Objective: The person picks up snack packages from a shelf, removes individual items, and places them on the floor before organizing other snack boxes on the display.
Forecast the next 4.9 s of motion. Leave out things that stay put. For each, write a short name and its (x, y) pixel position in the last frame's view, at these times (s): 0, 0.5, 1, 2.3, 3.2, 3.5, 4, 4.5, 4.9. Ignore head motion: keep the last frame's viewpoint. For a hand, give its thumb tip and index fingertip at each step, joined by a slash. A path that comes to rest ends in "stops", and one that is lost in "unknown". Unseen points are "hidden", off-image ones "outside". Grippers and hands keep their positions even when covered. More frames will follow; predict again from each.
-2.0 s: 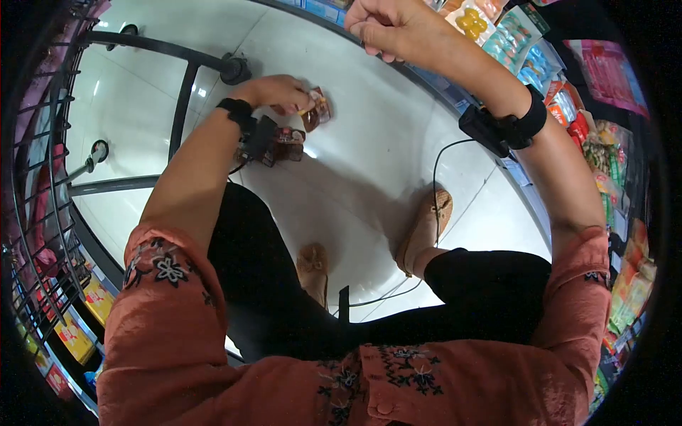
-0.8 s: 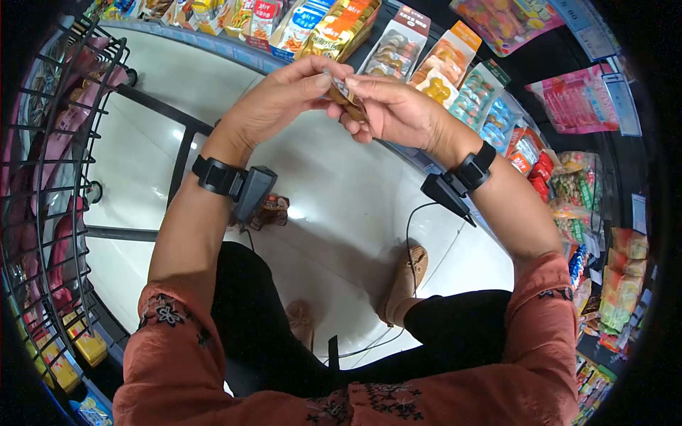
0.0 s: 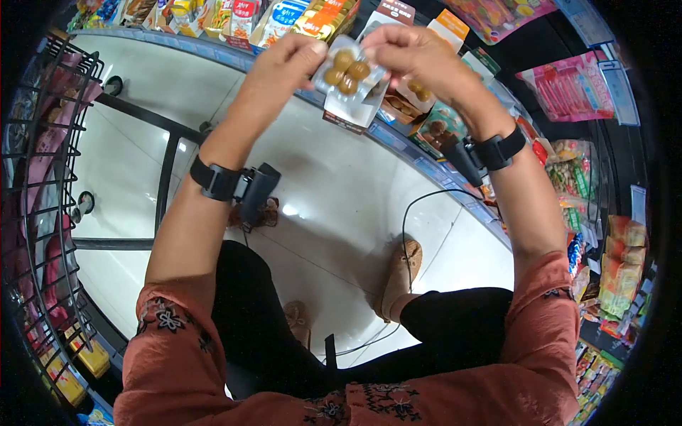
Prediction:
quail egg snack packet with brown back: (347, 72) (360, 83) (356, 88) hidden (360, 90) stops
quail egg snack packet with brown back: hidden hidden hidden hidden hidden hidden (247, 188) (376, 133) (364, 139)
left hand: (321, 44)/(322, 50) (273, 58)/(276, 65) (266, 83)/(265, 91) (234, 215)/(227, 209) (239, 220)/(229, 213) (231, 221)/(222, 216) (251, 188)/(244, 170) (399, 130)/(376, 106) (371, 128)/(363, 121)
right hand: (368, 53)/(364, 55) (369, 69)/(372, 71) (370, 76)/(378, 73) (361, 126)/(365, 132) outside (500, 351)/(477, 341) (397, 175)/(377, 169) (415, 125)/(392, 117) (395, 128)/(383, 125)

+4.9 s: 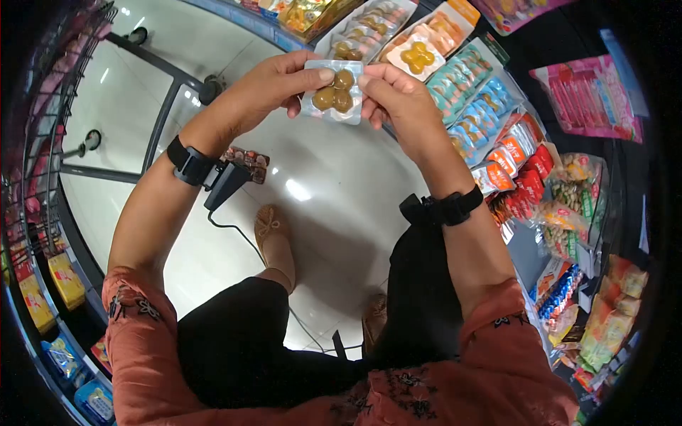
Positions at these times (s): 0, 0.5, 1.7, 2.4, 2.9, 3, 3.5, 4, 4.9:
quail egg snack packet with brown back: (332, 91) (297, 74) (341, 57) (338, 64) stops
quail egg snack packet with brown back: hidden hidden hidden (219, 171) (233, 168) (237, 166) (247, 166) (264, 139) (276, 131)
left hand: (331, 74)/(334, 75) (269, 75)/(287, 73) (253, 92)/(264, 91) (218, 110)/(225, 108) (242, 171)/(237, 146) (246, 173)/(243, 149) (254, 171)/(251, 158) (270, 155)/(267, 142) (256, 126)/(262, 131)
right hand: (363, 82)/(355, 80) (313, 92)/(314, 93) (354, 55)/(356, 59) (352, 51)/(362, 45) (291, 123)/(292, 123) (288, 135)/(289, 135) (289, 145)/(293, 150) (283, 106)/(267, 125) (284, 124)/(288, 123)

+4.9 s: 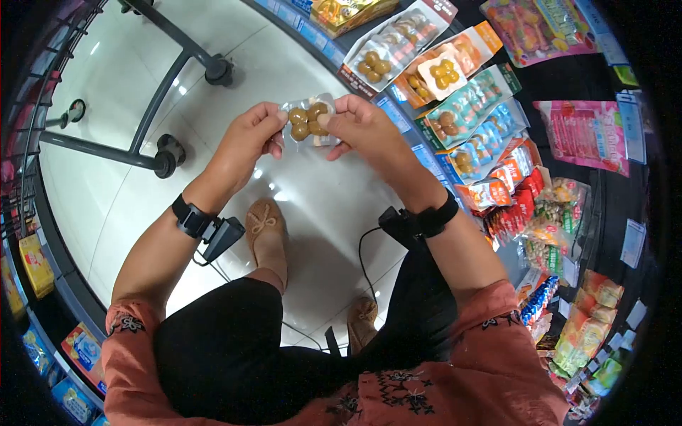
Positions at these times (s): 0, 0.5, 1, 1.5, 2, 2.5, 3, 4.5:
quail egg snack packet with brown back: (309, 121) (383, 56) (370, 61) stops
quail egg snack packet with brown back: hidden hidden hidden hidden (226, 157) (232, 153) (270, 127) (413, 68)
left hand: (284, 112)/(287, 119) (279, 100)/(289, 107) (278, 111)/(285, 117) (268, 115)/(274, 122) (228, 135)/(221, 125) (235, 161)/(228, 137) (262, 134)/(258, 131) (333, 60)/(337, 60)
right hand: (324, 116)/(321, 115) (393, 54)/(395, 53) (376, 61)/(384, 57) (374, 63)/(382, 57) (310, 126)/(308, 122) (303, 171)/(303, 171) (311, 128)/(298, 148) (409, 69)/(408, 56)

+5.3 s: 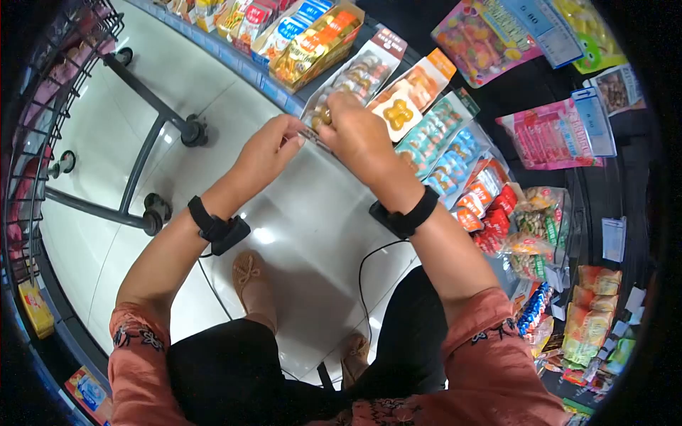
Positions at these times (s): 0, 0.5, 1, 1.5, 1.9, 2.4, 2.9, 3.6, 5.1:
quail egg snack packet with brown back: (323, 115) (323, 111) (317, 117) (322, 111) (331, 119) (328, 118) (329, 113) (330, 111) (339, 109)
left hand: (302, 140)/(301, 127) (302, 144)/(311, 129) (300, 136)/(302, 117) (322, 125)/(326, 83) (317, 126)/(321, 105) (318, 126)/(318, 102) (320, 123)/(315, 103) (324, 133)/(326, 111) (326, 117)/(330, 96)
right hand: (323, 125)/(332, 110) (323, 127)/(332, 108) (324, 129)/(328, 112) (325, 127)/(328, 90) (355, 102)/(351, 90) (340, 116)/(346, 112) (346, 109)/(348, 101) (346, 105)/(348, 102) (335, 117)/(342, 97)

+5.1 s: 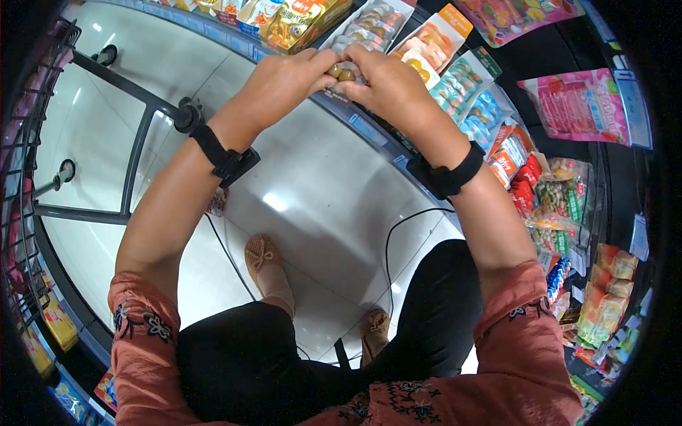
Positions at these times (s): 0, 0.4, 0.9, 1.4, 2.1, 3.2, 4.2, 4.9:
quail egg snack packet with brown back: (343, 73) (338, 68) (338, 70) (336, 75) (336, 76) (344, 74) (345, 71) (346, 58)
left hand: (330, 83)/(331, 60) (330, 86)/(336, 47) (324, 82)/(335, 50) (324, 75)/(333, 56) (327, 76)/(331, 61) (327, 76)/(329, 60) (334, 70)/(336, 63) (331, 95)/(343, 70)
right hand: (339, 83)/(346, 60) (344, 79)/(351, 58) (344, 83)/(348, 61) (346, 86)/(347, 67) (358, 84)/(349, 63) (363, 62)/(364, 56) (360, 58)/(366, 57) (361, 68)/(361, 64)

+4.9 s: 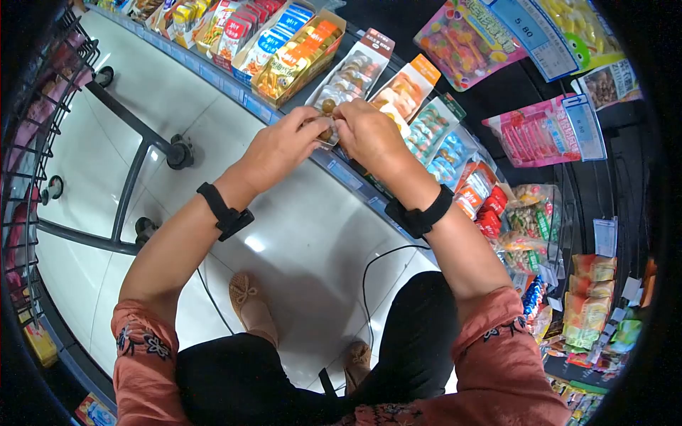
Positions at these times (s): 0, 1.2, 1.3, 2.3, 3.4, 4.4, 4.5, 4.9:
left hand: (313, 145)/(325, 124) (307, 157)/(319, 138) (309, 156)/(320, 136) (313, 154)/(321, 134) stops
right hand: (340, 121)/(340, 118) (372, 67)/(375, 64) (373, 68)/(376, 64) (362, 71)/(364, 68) (357, 66)/(360, 66) (357, 79)/(358, 74) (354, 79)/(356, 74) (346, 84)/(352, 83)

